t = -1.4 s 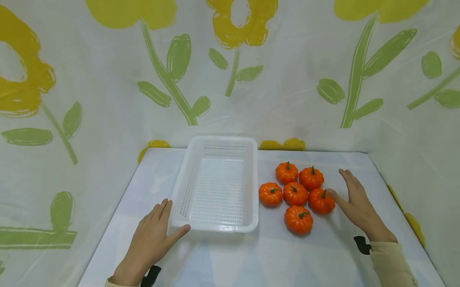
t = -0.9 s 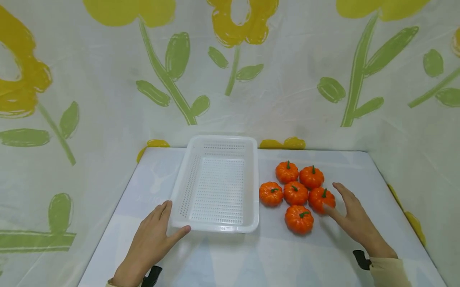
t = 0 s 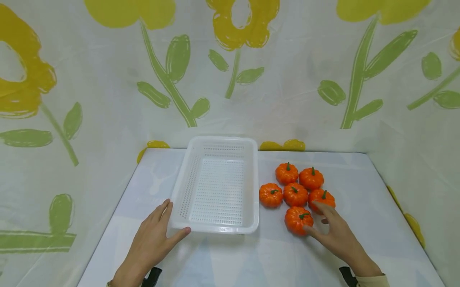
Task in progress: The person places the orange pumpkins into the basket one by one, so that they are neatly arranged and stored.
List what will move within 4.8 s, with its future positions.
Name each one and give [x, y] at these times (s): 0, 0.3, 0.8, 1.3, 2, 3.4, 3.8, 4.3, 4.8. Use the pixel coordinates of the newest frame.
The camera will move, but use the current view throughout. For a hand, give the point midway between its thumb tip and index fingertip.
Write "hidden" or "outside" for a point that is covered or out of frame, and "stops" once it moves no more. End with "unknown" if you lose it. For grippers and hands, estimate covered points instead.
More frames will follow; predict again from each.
small orange pumpkin: [298, 221] [298, 221] [299, 220] [297, 222] [280, 206] [202, 187] [198, 205] [199, 211] [200, 211]
right hand: [306, 215] [302, 219] [299, 221] [297, 223] [281, 207] [202, 188] [196, 206] stops

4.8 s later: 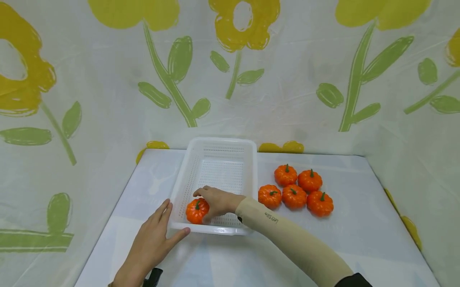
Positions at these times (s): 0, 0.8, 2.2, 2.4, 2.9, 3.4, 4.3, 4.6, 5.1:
small orange pumpkin: [320, 204] [320, 204] [320, 204] [320, 204] [321, 204] [324, 203] [314, 190] [296, 188] [261, 183]
right hand: [196, 210] [215, 193] [323, 203] [320, 202] [321, 204] [324, 204] [316, 189] [298, 189] [261, 184]

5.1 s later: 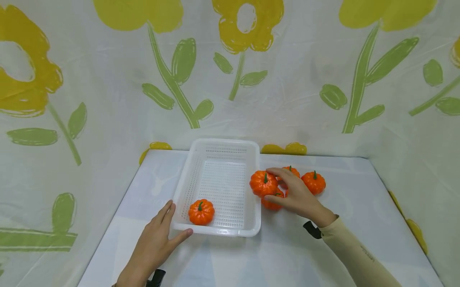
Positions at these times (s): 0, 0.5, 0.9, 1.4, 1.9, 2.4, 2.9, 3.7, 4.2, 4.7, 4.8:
small orange pumpkin: [264, 184] [238, 187] [229, 203] [227, 215] stops
right hand: [264, 185] [237, 187] [227, 205] [224, 217] [224, 217] [224, 213] [241, 199] [308, 198] [302, 199] [298, 199] [297, 199]

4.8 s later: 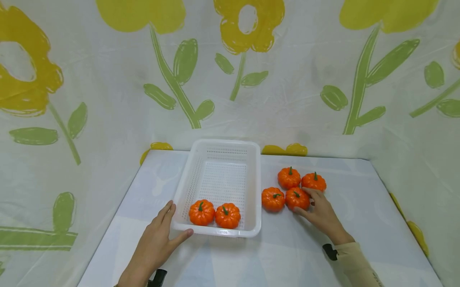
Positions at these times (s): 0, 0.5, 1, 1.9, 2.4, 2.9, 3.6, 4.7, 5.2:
small orange pumpkin: [298, 199] [298, 200] [297, 200] [297, 195] [292, 192] [280, 181] [260, 169] [216, 156] [207, 173]
right hand: [298, 200] [298, 201] [298, 202] [299, 197] [293, 193] [281, 183] [260, 170] [214, 156] [205, 173]

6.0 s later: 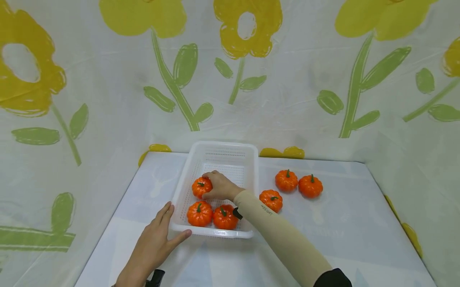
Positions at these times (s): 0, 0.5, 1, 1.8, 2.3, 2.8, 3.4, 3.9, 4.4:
right hand: [200, 188] [200, 190] [200, 188] [204, 180] [239, 169] [261, 185] [271, 198] stops

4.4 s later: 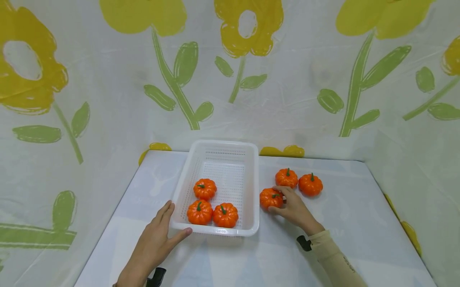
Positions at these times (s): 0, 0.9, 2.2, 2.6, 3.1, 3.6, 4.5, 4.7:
small orange pumpkin: [271, 199] [274, 188] [249, 174] [238, 170] [229, 182] [227, 191] stops
right hand: [270, 199] [274, 189] [248, 174] [236, 171] [226, 182] [224, 191] [222, 190] [222, 188]

